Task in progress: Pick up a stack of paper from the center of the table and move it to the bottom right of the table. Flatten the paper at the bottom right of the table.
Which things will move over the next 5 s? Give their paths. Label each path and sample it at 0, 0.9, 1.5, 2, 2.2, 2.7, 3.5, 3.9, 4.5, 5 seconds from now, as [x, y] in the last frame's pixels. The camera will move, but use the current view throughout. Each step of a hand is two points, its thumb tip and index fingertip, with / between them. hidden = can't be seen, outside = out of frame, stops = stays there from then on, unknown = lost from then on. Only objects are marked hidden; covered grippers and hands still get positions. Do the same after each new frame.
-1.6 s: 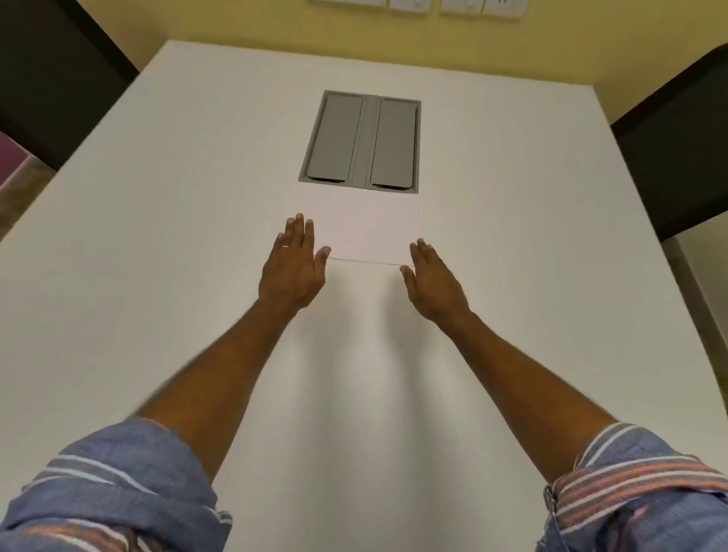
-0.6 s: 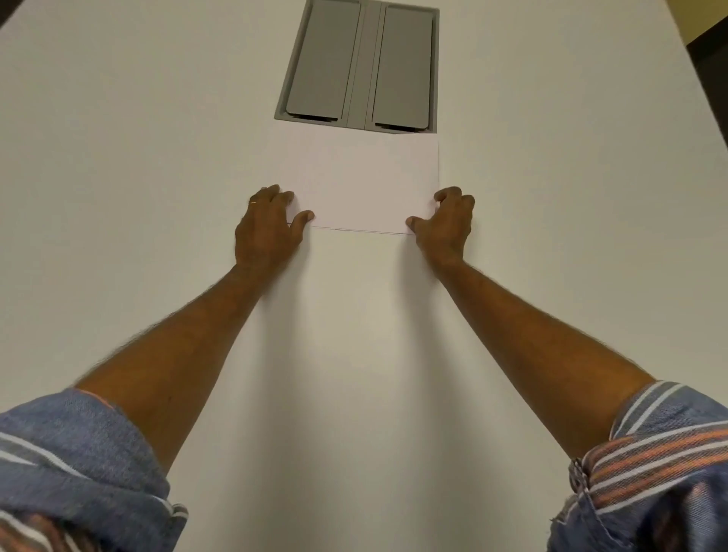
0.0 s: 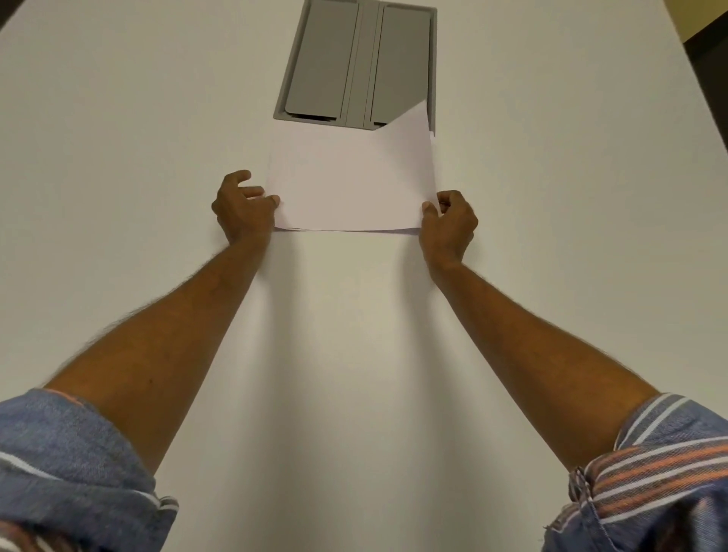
white paper sheet: [353, 176] [329, 196] [377, 280] [449, 406] [518, 473] outside outside outside outside outside
left hand: [277, 198]/[249, 177] [283, 137]/[261, 119] [318, 201]/[317, 204] [366, 368]/[345, 356] [433, 490]/[403, 448] outside outside outside outside outside
right hand: [432, 205]/[437, 200] [385, 158]/[391, 134] [480, 132]/[441, 161] [492, 365]/[493, 341] [553, 421]/[554, 395] [643, 522]/[638, 492] outside/[622, 544] outside/[619, 529] outside/[612, 521] outside/[612, 519]

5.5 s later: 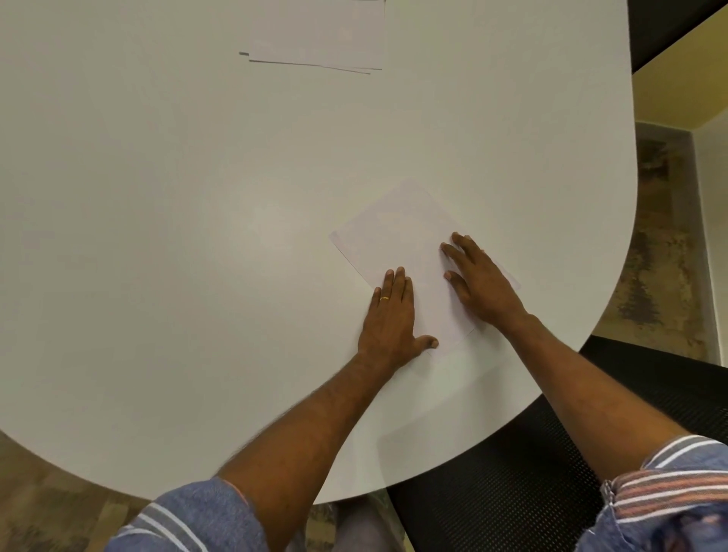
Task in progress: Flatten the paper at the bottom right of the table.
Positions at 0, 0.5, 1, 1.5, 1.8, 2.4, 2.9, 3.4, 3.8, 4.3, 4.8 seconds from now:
white paper sheet: [424, 264] [483, 235] stops
left hand: [438, 337]/[404, 273] [418, 283]/[393, 244] [406, 228]/[385, 171] [712, 243]/[717, 86] unknown
right hand: [450, 272]/[449, 244] [455, 262]/[464, 225] [499, 218]/[526, 164] outside unknown

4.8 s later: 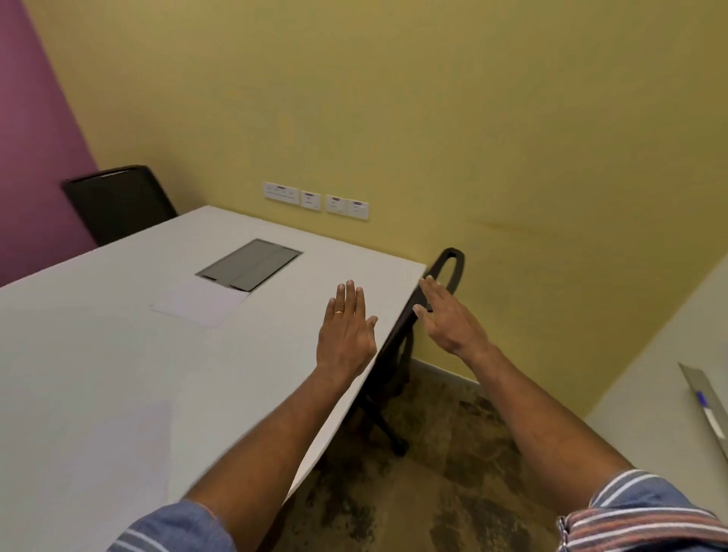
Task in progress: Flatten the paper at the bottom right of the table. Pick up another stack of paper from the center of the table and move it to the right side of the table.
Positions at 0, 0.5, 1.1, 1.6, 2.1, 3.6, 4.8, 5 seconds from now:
left hand: [369, 316]/[354, 288] [301, 293]/[282, 272] [258, 278]/[237, 264] [241, 277]/[217, 269] [225, 276]/[204, 270] [219, 315]/[202, 320] [219, 312]/[193, 313] [206, 307]/[189, 316]
right hand: [417, 306]/[424, 278] [342, 281]/[342, 258] [288, 262]/[285, 244] [263, 262]/[257, 250] [249, 265]/[243, 254] [228, 301]/[228, 299] [232, 287]/[229, 285] [225, 282]/[221, 282]

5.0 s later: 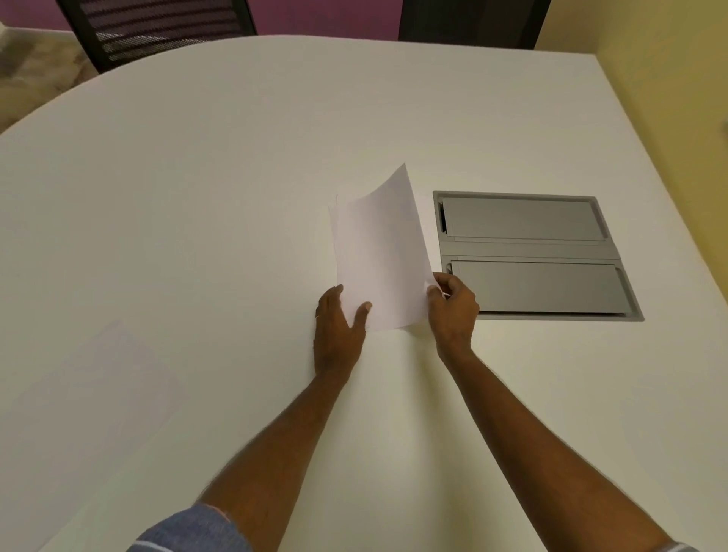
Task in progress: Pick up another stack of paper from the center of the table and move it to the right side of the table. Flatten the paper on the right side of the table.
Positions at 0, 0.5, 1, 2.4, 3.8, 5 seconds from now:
white paper sheet: [384, 256] [386, 289] [442, 392] [555, 545] [546, 542] [557, 537]
left hand: [365, 303]/[338, 287] [327, 310]/[349, 322] [393, 393]/[387, 381] outside/[493, 509] outside/[539, 549] outside
right hand: [436, 288]/[434, 276] [437, 304]/[431, 303] [520, 429]/[524, 416] outside outside/[585, 543] outside/[584, 537]

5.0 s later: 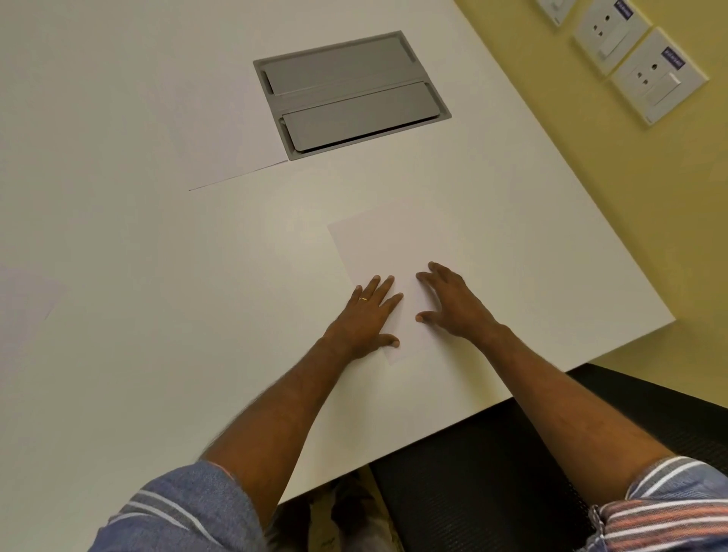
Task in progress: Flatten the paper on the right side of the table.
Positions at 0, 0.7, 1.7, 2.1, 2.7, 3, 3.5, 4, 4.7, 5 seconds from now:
white paper sheet: [398, 273] [400, 272] [364, 255] stops
left hand: [397, 339]/[398, 289] [397, 332]/[403, 287] [268, 250]/[236, 205] [93, 317]/[22, 259] outside unknown
right hand: [418, 317]/[423, 272] [418, 315]/[425, 272] [336, 249]/[347, 202] [149, 291]/[161, 219] outside outside unknown

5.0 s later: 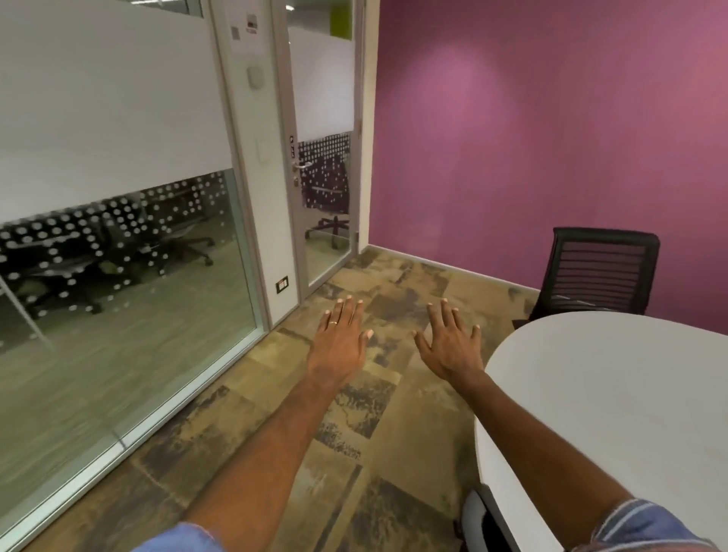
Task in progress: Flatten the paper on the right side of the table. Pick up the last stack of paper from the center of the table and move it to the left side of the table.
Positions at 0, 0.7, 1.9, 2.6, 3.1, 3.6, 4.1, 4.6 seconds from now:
left hand: [368, 327]/[358, 297] [382, 255]/[383, 235] [511, 227]/[522, 216] [590, 249]/[607, 240] [655, 277]/[680, 271] [713, 313]/outside outside outside
right hand: [416, 330]/[431, 303] [414, 271]/[435, 258] [525, 251]/[553, 249] [606, 275]/[639, 279] [663, 299]/[700, 308] [706, 329]/outside outside outside

